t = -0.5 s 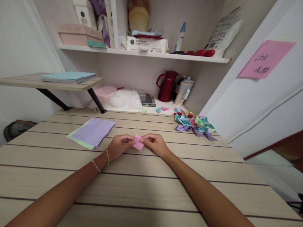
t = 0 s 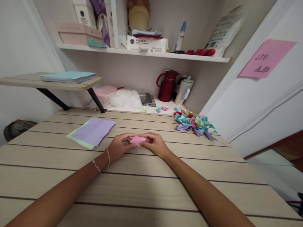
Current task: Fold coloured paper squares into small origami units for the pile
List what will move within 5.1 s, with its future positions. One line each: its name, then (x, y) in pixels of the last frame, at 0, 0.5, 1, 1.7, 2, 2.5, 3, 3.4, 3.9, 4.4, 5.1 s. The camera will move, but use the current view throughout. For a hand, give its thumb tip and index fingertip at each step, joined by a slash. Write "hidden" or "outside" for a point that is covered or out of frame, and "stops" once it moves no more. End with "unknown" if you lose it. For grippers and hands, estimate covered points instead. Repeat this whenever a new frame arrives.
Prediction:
left hand: (136, 145)/(137, 137) (136, 143)/(139, 142) (135, 142)/(137, 141) (137, 144)/(138, 142) (135, 143)/(136, 141) (136, 143)/(137, 145) (136, 144)/(137, 145) (136, 142)/(137, 144) (130, 133)/(128, 133) (131, 134)/(128, 133) (132, 136)/(129, 135)
right hand: (141, 145)/(139, 137) (141, 143)/(138, 143) (142, 142)/(138, 142) (145, 143)/(137, 142) (139, 146)/(136, 143) (140, 146)/(137, 142) (139, 144)/(137, 142) (141, 142)/(139, 140) (144, 136)/(143, 136) (144, 138)/(141, 137) (142, 140)/(140, 139)

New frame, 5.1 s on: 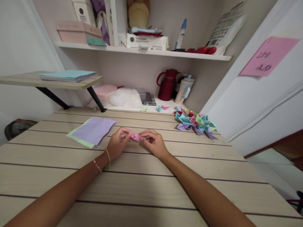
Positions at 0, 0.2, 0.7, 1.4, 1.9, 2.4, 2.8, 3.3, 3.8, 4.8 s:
left hand: (132, 135)/(129, 134) (132, 136)/(130, 134) (133, 136)/(131, 135) (133, 137)/(132, 136) (134, 139)/(133, 138) (136, 141)/(135, 140) (135, 139)/(133, 138) (134, 139)/(132, 138) (135, 139)/(133, 137) (132, 135)/(132, 132)
right hand: (142, 139)/(140, 138) (141, 140)/(139, 138) (139, 143)/(139, 142) (140, 142)/(136, 140) (140, 141)/(140, 140) (139, 143)/(141, 142) stops

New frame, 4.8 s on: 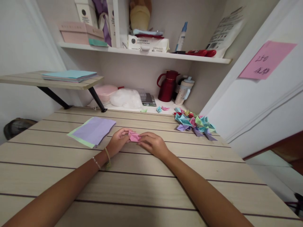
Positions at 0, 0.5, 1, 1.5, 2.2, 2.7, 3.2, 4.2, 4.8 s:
pink origami paper: (134, 136) (176, 112) hidden hidden hidden hidden hidden hidden hidden
purple origami paper: (95, 130) (90, 129) (99, 123) (135, 131) (135, 128) (133, 128) (137, 129) (135, 131) (136, 134)
left hand: (133, 135)/(133, 132) (117, 131)/(112, 121) (105, 127)/(105, 127) (131, 143)/(132, 132) (130, 135)/(128, 131) (134, 140)/(132, 137) (135, 140)/(132, 130) (133, 138)/(133, 136) (133, 136)/(131, 131)
right hand: (140, 145)/(138, 142) (179, 116)/(178, 116) (194, 115)/(202, 110) (142, 141)/(140, 134) (143, 138)/(141, 129) (141, 139)/(141, 138) (142, 138)/(142, 136) (142, 138)/(143, 135) (142, 138)/(142, 139)

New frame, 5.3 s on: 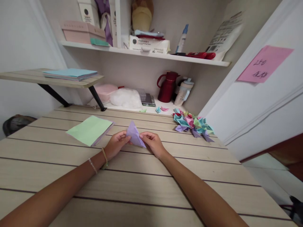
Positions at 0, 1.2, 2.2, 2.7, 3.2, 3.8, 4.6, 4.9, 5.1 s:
left hand: (131, 138)/(133, 137) (134, 140)/(136, 140) (133, 142)/(133, 135) (132, 139)/(130, 132) (133, 141)/(129, 128) (133, 139)/(132, 140) (133, 141)/(134, 140) stops

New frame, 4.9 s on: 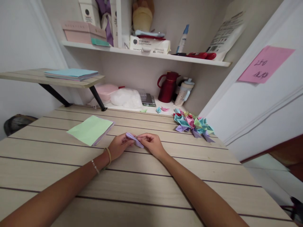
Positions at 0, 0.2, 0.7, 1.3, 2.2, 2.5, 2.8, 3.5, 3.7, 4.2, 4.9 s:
left hand: (134, 141)/(136, 138) (134, 141)/(136, 140) (134, 141)/(135, 143) (135, 142)/(137, 140) (134, 140)/(132, 136) (135, 144)/(135, 139) (135, 152)/(137, 139) (135, 142)/(135, 137) stops

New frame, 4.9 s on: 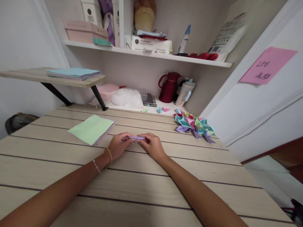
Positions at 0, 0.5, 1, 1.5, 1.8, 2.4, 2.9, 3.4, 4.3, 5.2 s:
purple origami paper: (136, 138) (137, 138) (136, 139) (136, 138) (138, 140) (136, 140) (136, 143) (135, 145) (134, 141) (152, 119)
left hand: (135, 140)/(135, 139) (136, 142)/(137, 139) (136, 143)/(136, 142) (135, 141)/(136, 142) (135, 141)/(137, 140) (136, 143)/(137, 142) (137, 144)/(138, 144) (136, 142)/(138, 144) (135, 140)/(133, 138) (128, 134)/(125, 122)
right hand: (139, 142)/(138, 137) (141, 141)/(141, 132) (140, 140)/(139, 138) (141, 139)/(140, 140) (140, 144)/(138, 137) (141, 142)/(137, 138) (139, 143)/(137, 141) (139, 144)/(138, 143) (138, 144)/(137, 139) (159, 123)/(158, 122)

